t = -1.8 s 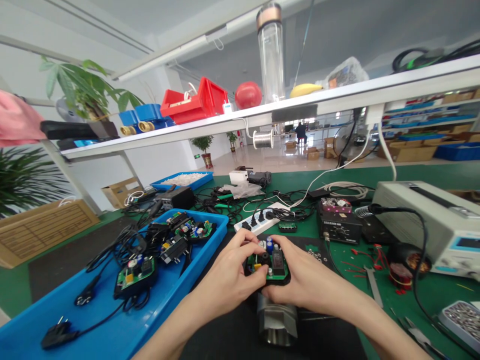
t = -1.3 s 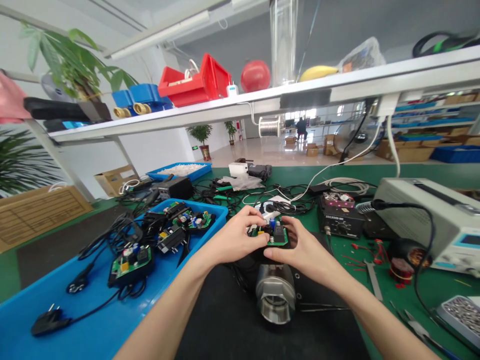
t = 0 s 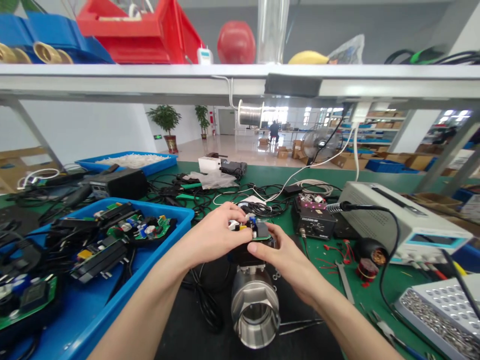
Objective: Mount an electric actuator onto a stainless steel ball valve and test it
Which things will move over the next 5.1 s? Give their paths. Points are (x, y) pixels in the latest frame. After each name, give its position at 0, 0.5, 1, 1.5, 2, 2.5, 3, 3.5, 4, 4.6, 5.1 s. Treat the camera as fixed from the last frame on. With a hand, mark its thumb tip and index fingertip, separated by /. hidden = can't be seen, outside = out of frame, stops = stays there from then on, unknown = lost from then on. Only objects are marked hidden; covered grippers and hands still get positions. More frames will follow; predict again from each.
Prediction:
right hand: (247, 244)/(256, 224) (248, 249)/(259, 224) (246, 254)/(258, 224) (247, 250)/(258, 224) stops

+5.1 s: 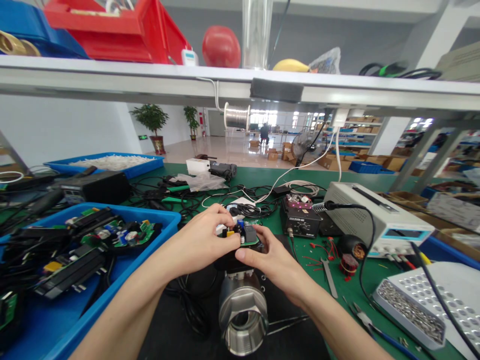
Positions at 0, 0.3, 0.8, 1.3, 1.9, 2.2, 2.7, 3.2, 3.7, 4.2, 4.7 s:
left hand: (241, 235)/(235, 238) (240, 237)/(235, 239) (241, 236)/(236, 240) (241, 237)/(235, 241) (240, 237)/(235, 242) (242, 236)/(237, 240) (241, 235)/(237, 241) (238, 235)/(234, 245) (238, 237)/(238, 243) (229, 242)/(235, 225) (235, 243)/(242, 228)

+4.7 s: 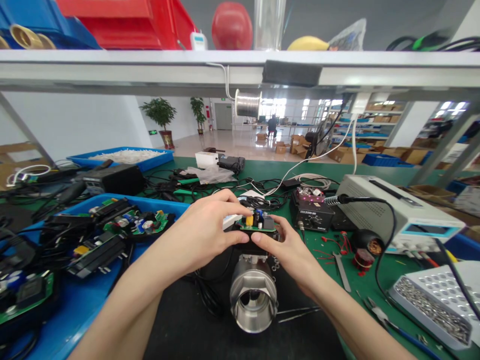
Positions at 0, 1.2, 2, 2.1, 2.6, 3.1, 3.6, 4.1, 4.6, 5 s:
steel ball valve with black electric actuator: (253, 258) (250, 263) (249, 266) (249, 266) (247, 271) (247, 270) (250, 264) (251, 264) (252, 263) (254, 261)
left hand: (248, 234)/(254, 218) (252, 221)/(255, 222) (250, 227)/(248, 226) (249, 226)/(250, 225) (243, 239)/(242, 238) (245, 236)/(244, 235) (250, 227)/(251, 223) (251, 227)/(250, 226) (256, 223)/(257, 221) (264, 258)/(260, 211)
right hand: (251, 234)/(263, 217) (246, 240)/(261, 218) (241, 247)/(258, 218) (241, 247)/(258, 219) (236, 258)/(255, 222) (239, 254)/(256, 221) (246, 241)/(261, 219) (245, 242)/(261, 219) (249, 237)/(262, 218) (253, 236)/(262, 218)

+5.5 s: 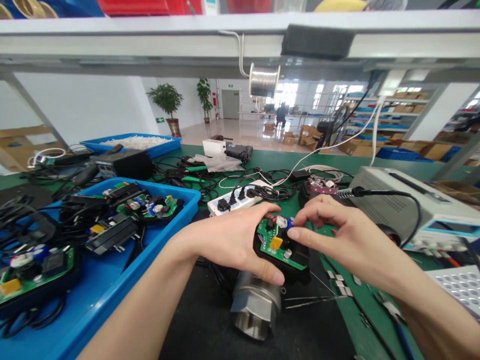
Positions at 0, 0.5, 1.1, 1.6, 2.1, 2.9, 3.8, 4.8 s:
steel ball valve with black electric actuator: (270, 272) (272, 276) (272, 275) (276, 258) (281, 261) (282, 264) (281, 266) (283, 258)
left hand: (285, 287)/(286, 214) (283, 301)/(291, 228) (288, 302)/(294, 226) (301, 260)/(286, 212) (308, 257)/(292, 215) (309, 267)/(296, 219) (311, 271)/(298, 220) (306, 251)/(293, 214)
right hand: (289, 230)/(295, 229) (285, 245)/(286, 254) (293, 255)/(293, 257) (297, 226)/(294, 220) (300, 230)/(302, 216) (305, 234)/(310, 210) (309, 239)/(311, 220) (304, 233)/(318, 213)

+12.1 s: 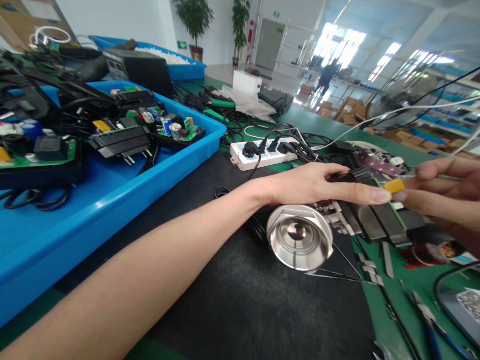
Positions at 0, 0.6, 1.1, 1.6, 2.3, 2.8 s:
steel ball valve with black electric actuator: (337, 217) (337, 218) (326, 206) (297, 187) (292, 193) (293, 194)
left hand: (384, 194)/(365, 189) (386, 194)/(367, 185) (371, 179)/(351, 175) (301, 141)/(303, 161) (299, 146)/(295, 162) (299, 146)/(296, 165)

